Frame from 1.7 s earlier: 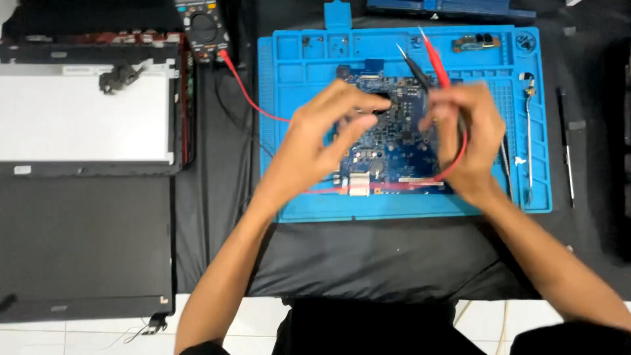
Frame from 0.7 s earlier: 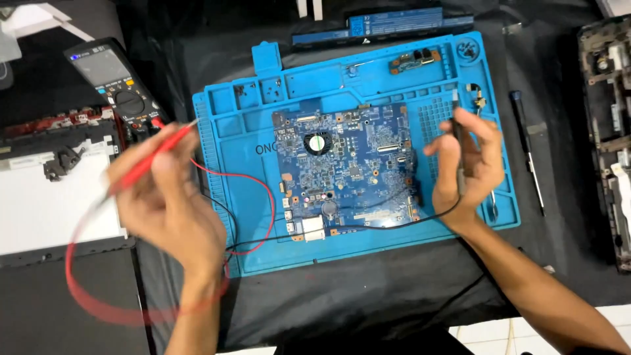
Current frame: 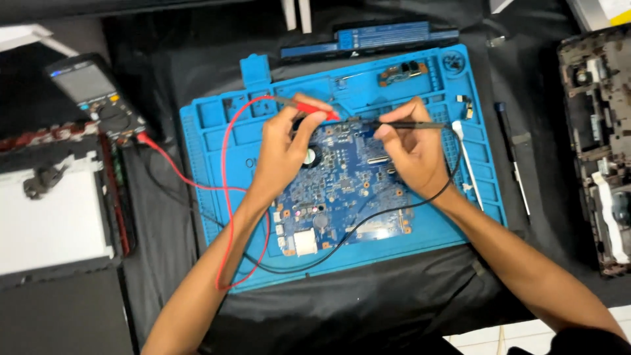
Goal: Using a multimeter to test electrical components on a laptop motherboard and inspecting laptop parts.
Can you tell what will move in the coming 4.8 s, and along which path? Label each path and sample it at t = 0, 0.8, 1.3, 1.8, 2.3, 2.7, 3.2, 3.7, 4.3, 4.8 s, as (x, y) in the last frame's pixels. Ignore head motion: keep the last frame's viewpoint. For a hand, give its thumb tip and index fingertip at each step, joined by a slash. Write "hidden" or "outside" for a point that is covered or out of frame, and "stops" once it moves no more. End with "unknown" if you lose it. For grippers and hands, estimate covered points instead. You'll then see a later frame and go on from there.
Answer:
red multimeter probe: (311, 109) (319, 113) (321, 114) (320, 115) (321, 118) (301, 129) (189, 206) (87, 207) (80, 212) (73, 215)
black multimeter probe: (406, 125) (398, 131) (398, 132) (400, 134) (398, 142) (383, 145) (197, 184) (73, 194) (61, 197) (54, 200)
black digital multimeter: (103, 102) (103, 102) (103, 102) (103, 102) (103, 102) (103, 102) (103, 102) (71, 106) (81, 113) (75, 111)
left hand: (324, 114)/(333, 113) (329, 120)/(333, 116) (332, 122)/(336, 117) (331, 123)/(333, 119) (333, 127)/(334, 123) (317, 131)/(320, 120) (211, 193)/(196, 169) (70, 192)/(80, 174) (57, 196)/(76, 176) (50, 199)/(66, 176)
right hand: (383, 130)/(387, 121) (372, 140)/(378, 131) (372, 140)/(380, 132) (376, 142)/(381, 132) (373, 147)/(380, 137) (364, 143)/(364, 133) (221, 190)/(192, 170) (74, 129)/(65, 89) (96, 138)/(94, 117) (84, 135)/(106, 127)

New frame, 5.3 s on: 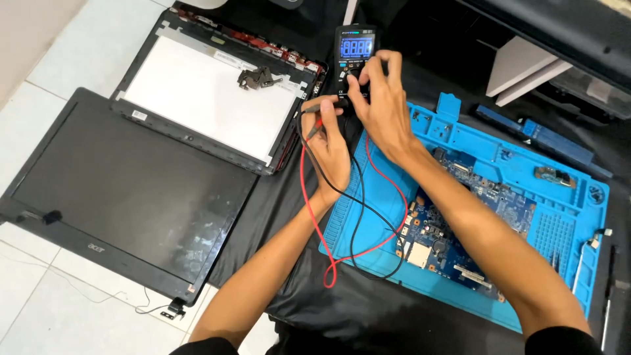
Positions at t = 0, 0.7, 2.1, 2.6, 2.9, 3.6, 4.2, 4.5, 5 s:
red multimeter probe: (318, 122) (315, 119) (352, 134) (447, 217) (511, 224) (512, 172) stops
black multimeter probe: (321, 106) (315, 105) (353, 119) (551, 250) (572, 270) (557, 217) (551, 220) (551, 219) (547, 222)
black digital multimeter: (354, 67) (354, 71) (358, 80) stops
left hand: (328, 104)/(337, 99) (323, 103)/(336, 107) (361, 118)/(366, 113) (457, 218)/(479, 209) (528, 233)/(544, 230) (524, 184)/(521, 181) (521, 181)/(516, 180) stops
right hand: (351, 78)/(365, 75) (354, 80)/(366, 76) (385, 122)/(388, 92) (521, 234)/(525, 221) (558, 258)/(560, 240) (537, 213)/(540, 207) (530, 215)/(534, 209) (527, 215)/(532, 210) (524, 219)/(529, 213)

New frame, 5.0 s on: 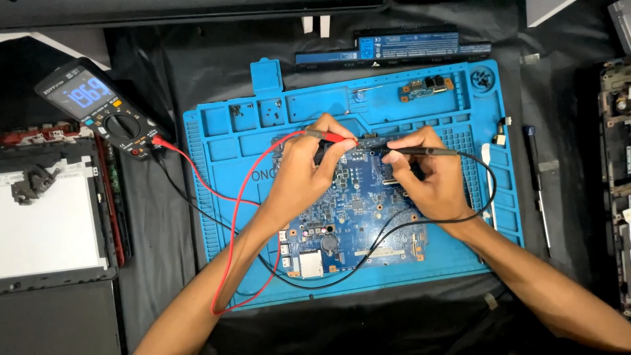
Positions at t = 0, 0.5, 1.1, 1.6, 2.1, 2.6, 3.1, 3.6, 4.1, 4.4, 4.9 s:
red multimeter probe: (331, 136) (331, 139) (226, 165) (247, 175) (264, 179) (266, 177) (263, 179) stops
black multimeter probe: (416, 151) (414, 153) (415, 156) (422, 155) (420, 152) (423, 150) (423, 145) (424, 144) (415, 170) (407, 170) (406, 168)
left hand: (351, 143)/(344, 141) (348, 145)/(343, 145) (238, 164)/(242, 160) (266, 177)/(266, 182) (284, 184)/(279, 190) (283, 181)/(279, 189) (284, 186)/(277, 193) (285, 188)/(279, 194) (281, 186)/(277, 191) stops
right hand: (392, 159)/(395, 149) (389, 161)/(392, 149) (390, 162)/(397, 152) (393, 159)/(401, 152) (392, 156)/(400, 148) (394, 154)/(402, 145) (399, 148)/(404, 142) (398, 149)/(402, 143) (387, 176)/(389, 163) (382, 181)/(382, 169) (381, 180)/(382, 168)

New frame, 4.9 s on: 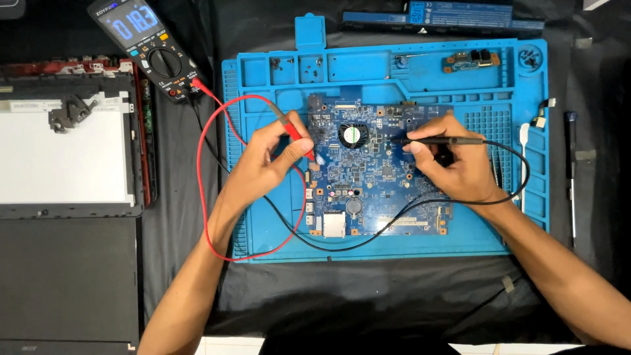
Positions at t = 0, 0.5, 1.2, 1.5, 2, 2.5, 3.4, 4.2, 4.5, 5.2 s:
black multimeter probe: (441, 140) (442, 141) (437, 142) (437, 142) (434, 168) (391, 116) (388, 117) (385, 119) (385, 120) (381, 128)
left hand: (313, 145)/(308, 150) (314, 144)/(308, 149) (315, 141)/(308, 148) (315, 143)/(308, 148) (304, 130)/(316, 130) (313, 142)/(316, 147) (309, 138)/(312, 144) stops
right hand: (413, 150)/(414, 139) (412, 150)/(415, 139) (409, 150)/(412, 136) (409, 150)/(411, 137) (396, 156)/(391, 140) (365, 127)/(362, 118) (362, 127)/(365, 119) (358, 129)/(362, 125) (359, 127)/(363, 123) (354, 134)/(361, 127)

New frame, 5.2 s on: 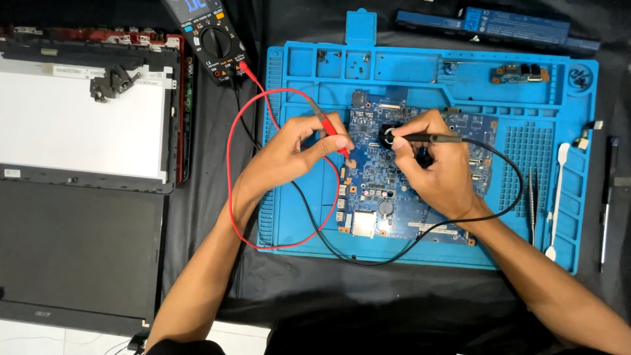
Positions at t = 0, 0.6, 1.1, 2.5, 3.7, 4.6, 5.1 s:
black multimeter probe: (423, 138) (392, 176) (395, 172) (473, 102) (426, 127) stops
right hand: (394, 142)/(401, 135) (377, 177)/(379, 160) (377, 175)/(380, 160) (447, 101)/(456, 94) (396, 125)/(403, 115) stops

